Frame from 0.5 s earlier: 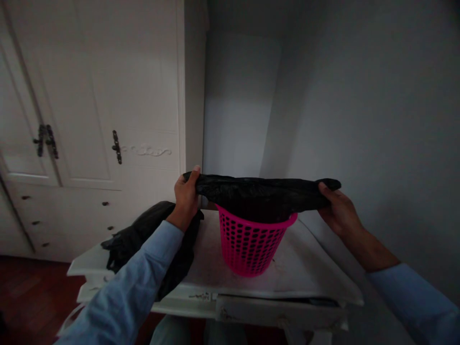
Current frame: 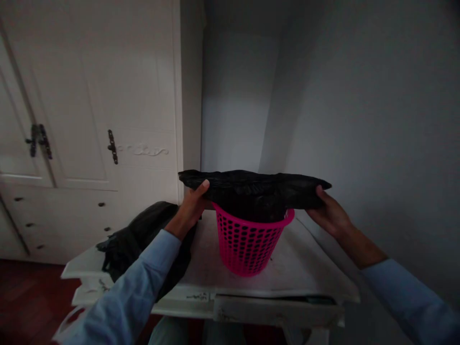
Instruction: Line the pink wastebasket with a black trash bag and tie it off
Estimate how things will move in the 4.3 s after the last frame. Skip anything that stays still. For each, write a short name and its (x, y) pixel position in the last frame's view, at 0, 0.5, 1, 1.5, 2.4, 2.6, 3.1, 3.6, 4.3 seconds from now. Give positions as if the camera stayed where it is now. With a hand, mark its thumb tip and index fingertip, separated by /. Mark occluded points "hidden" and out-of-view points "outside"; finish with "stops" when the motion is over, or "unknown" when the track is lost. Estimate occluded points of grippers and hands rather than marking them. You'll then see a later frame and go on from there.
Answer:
black trash bag: (254, 196) (254, 192) (249, 200) (249, 201) (252, 205) stops
left hand: (208, 179)/(214, 177) (202, 164)/(209, 163) (223, 163)/(229, 161) (221, 158)/(224, 167) (255, 192)/(257, 188) (256, 197)/(257, 194) (256, 177)/(251, 188) (247, 179)/(250, 179) (252, 185)/(251, 178)
right hand: (316, 186)/(307, 184) (298, 158)/(287, 160) (271, 163)/(261, 167) (279, 157)/(279, 173) (251, 184)/(254, 179) (252, 184)/(253, 182) (257, 176)/(255, 167) (254, 179)/(254, 178) (249, 191)/(251, 176)

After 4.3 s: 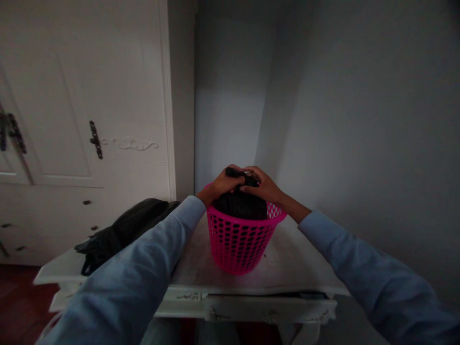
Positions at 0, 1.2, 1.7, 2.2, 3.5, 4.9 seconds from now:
black trash bag: (242, 203) (243, 196) (240, 194) (236, 195) (244, 192) (334, 206)
left hand: (245, 180)/(244, 174) (237, 155)/(240, 159) (213, 155)/(218, 169) (195, 163)/(206, 166) (246, 200)/(243, 198) (184, 253)/(182, 241)
right hand: (241, 187)/(243, 172) (258, 164)/(255, 168) (269, 175)/(267, 179) unknown

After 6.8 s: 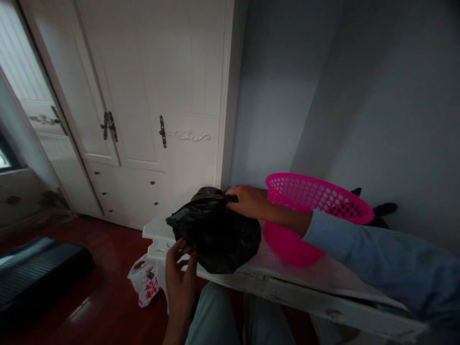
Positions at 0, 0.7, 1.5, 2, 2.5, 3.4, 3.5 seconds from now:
black trash bag: (214, 230) (269, 102) (385, 128) (327, 180) (327, 194) (320, 201) (318, 201)
left hand: (199, 246)/(185, 237) (237, 180)/(224, 170) (352, 78)/(371, 59) (284, 152)/(298, 161) (272, 194)/(270, 192) (255, 177)/(260, 181) (257, 174)/(261, 180)
right hand: (229, 202)/(228, 204) (430, 0)/outside outside (388, 165)/(392, 166) (389, 206)/(395, 199) (396, 193)/(386, 199) (393, 190)/(383, 196)

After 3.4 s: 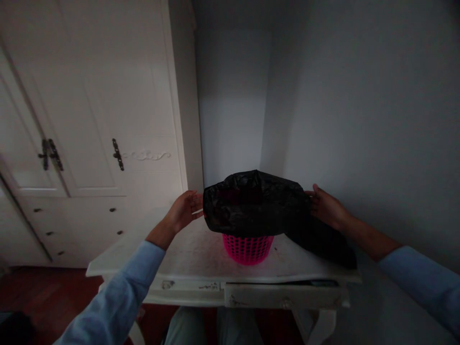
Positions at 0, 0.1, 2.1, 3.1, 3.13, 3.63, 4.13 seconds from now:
black trash bag: (255, 204) (255, 204) (250, 214) (240, 212) (239, 212) (254, 238) (238, 220)
pink perforated wastebasket: (247, 245) (247, 245) (247, 245) (232, 210) (232, 212) (242, 228) (228, 216)
left hand: (198, 193)/(202, 196) (200, 190)/(203, 194) (198, 198)/(201, 201) (232, 230)/(238, 233) (233, 235)/(239, 240) (262, 289)/(258, 301) (241, 249)/(238, 253)
right hand: (311, 187)/(305, 193) (309, 185)/(303, 191) (283, 198)/(282, 202) (261, 205)/(255, 204) (258, 208)/(251, 206) unknown

